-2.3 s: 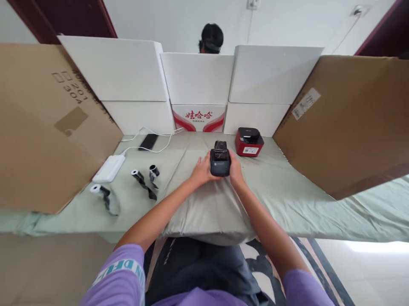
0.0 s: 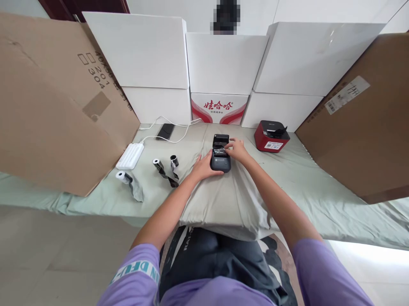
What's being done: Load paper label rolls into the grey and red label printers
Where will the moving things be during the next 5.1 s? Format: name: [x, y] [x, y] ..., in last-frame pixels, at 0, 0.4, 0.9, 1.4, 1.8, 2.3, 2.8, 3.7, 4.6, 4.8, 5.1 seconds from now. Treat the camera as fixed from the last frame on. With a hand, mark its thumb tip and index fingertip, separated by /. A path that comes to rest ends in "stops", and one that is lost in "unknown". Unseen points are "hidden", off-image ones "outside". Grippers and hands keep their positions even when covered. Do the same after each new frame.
label roll with black paper: [220, 151] [220, 150] [262, 149] [264, 161] [282, 155] [280, 157] [277, 159] stops
label roll with black paper: [158, 165] [158, 165] [158, 165] [158, 165] [158, 165] [158, 165] [158, 165] [228, 140] [221, 154] hidden hidden
right hand: [225, 149]/[223, 149] [222, 156]/[220, 153] [257, 152]/[262, 145] [267, 158]/[267, 156] [277, 156]/[277, 150] [265, 153]/[264, 145] [180, 157]/[172, 154] [228, 141]/[231, 140] [227, 142]/[225, 140] [224, 152]/[222, 147] [224, 154]/[223, 146]

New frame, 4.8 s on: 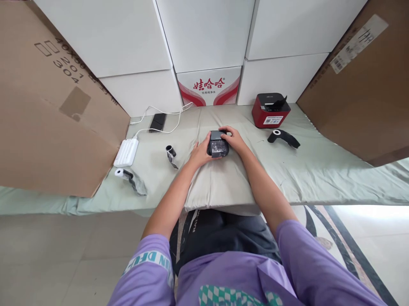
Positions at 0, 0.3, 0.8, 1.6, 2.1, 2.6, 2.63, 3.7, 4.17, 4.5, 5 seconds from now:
grey label printer: [218, 144] [219, 145] [219, 144] [218, 144] [219, 144] [220, 142] [220, 143] [261, 134] [282, 142] stops
red label printer: [271, 110] [271, 110] [271, 110] [271, 110] [271, 110] [271, 110] [271, 110] [271, 110] [271, 110] [271, 111] [253, 99]
label roll with black paper: [277, 134] [277, 134] [277, 134] [277, 134] [279, 135] [178, 137] [175, 139] [180, 146] stops
left hand: [221, 156]/[210, 130] [221, 157]/[215, 135] [220, 157]/[215, 136] [219, 157]/[215, 135] [220, 157]/[212, 133] [218, 152]/[211, 135] [218, 151]/[210, 134] [263, 149]/[251, 126] [274, 158]/[265, 132] [268, 107]/[263, 108] [247, 101]/[241, 96]
right hand: [221, 135]/[219, 130] [222, 138]/[220, 129] [222, 138]/[219, 130] [239, 127]/[236, 125] [275, 133]/[278, 132] [181, 138]/[178, 134] [177, 141]/[174, 138] [271, 130]/[264, 126] [306, 129]/[291, 131] [278, 114]/[279, 111] [257, 111]/[260, 95]

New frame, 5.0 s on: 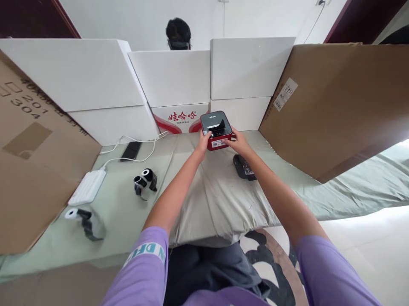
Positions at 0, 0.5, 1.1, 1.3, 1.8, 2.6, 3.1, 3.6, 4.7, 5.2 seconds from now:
red label printer: [217, 130] [184, 168] stops
label roll with black paper: [149, 175] [149, 175] [149, 175] [149, 175] [149, 175] [149, 175] [149, 175] [149, 175] [183, 161] [185, 162]
white label roll with dark tail: hidden hidden hidden hidden [184, 165] [184, 161] [113, 175] [128, 184] [123, 187] [123, 187]
left hand: [212, 131]/[208, 126] [178, 171]/[178, 160] [173, 174]/[178, 160] [173, 173]/[176, 160] [173, 168]/[175, 156] [181, 165]/[184, 159] [118, 174]/[117, 166] [136, 177]/[134, 170] [186, 165]/[189, 158] [190, 160]/[190, 162]
right hand: [219, 141]/[222, 127] [186, 180]/[193, 162] [198, 157]/[196, 152] [201, 160]/[198, 153] [202, 159]/[200, 152] [202, 158]/[199, 154] [202, 156]/[201, 152] [202, 156]/[200, 151] [200, 157]/[199, 154] [199, 157]/[199, 155]

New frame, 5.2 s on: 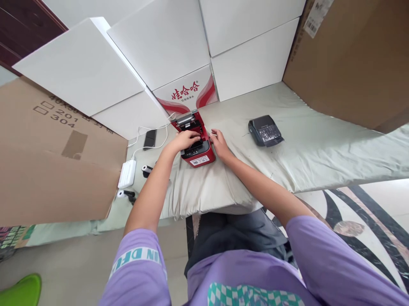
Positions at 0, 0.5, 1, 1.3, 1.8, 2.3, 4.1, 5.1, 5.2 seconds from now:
grey label printer: [264, 131] [264, 131] [264, 131] [264, 131] [264, 131] [264, 131] [264, 132] [202, 147] [200, 147]
red label printer: [197, 147] [198, 148] [198, 148] [197, 149] [196, 148] [197, 147] [251, 98] stops
left hand: [200, 138]/[201, 140] [192, 148]/[194, 151] [191, 146]/[192, 149] [188, 141]/[191, 143] [177, 143]/[179, 136] [182, 144]/[183, 137] [261, 140]/[245, 117] [206, 160]/[194, 136] [206, 160]/[194, 137]
right hand: [209, 133]/[209, 131] [209, 133]/[209, 131] [201, 118]/[201, 114] [195, 112]/[193, 121] [202, 136]/[201, 126] [203, 137]/[200, 126] [274, 108]/[266, 110] unknown

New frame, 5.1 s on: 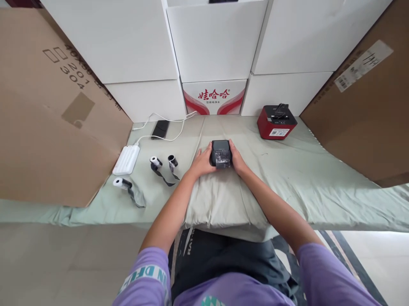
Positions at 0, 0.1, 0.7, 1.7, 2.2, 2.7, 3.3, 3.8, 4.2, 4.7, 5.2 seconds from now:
left hand: [219, 168]/[213, 141] [220, 168]/[213, 141] [217, 168]/[210, 145] [213, 166]/[212, 147] [211, 166]/[211, 150] [214, 166]/[210, 151] [207, 152]/[209, 151] [208, 152]/[208, 151] stops

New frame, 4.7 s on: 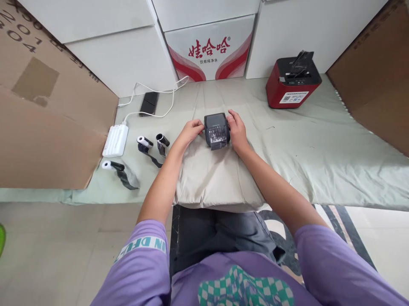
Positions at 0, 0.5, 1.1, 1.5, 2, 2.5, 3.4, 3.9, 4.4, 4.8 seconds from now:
left hand: [203, 129]/[202, 131] [204, 130]/[202, 131] [204, 130]/[202, 131] [203, 130]/[203, 131] [204, 131]/[202, 131] [205, 130]/[202, 131] [203, 128]/[204, 129] [203, 129]/[205, 127] [203, 128]/[207, 115] [203, 127]/[207, 115]
right hand: [229, 114]/[225, 109] [227, 115]/[220, 123] [227, 116]/[219, 122] [227, 117]/[219, 119] [225, 116]/[223, 121] [226, 116]/[224, 123] [236, 115]/[227, 125] [237, 118]/[226, 127] [226, 120]/[221, 110] [221, 118]/[215, 117]

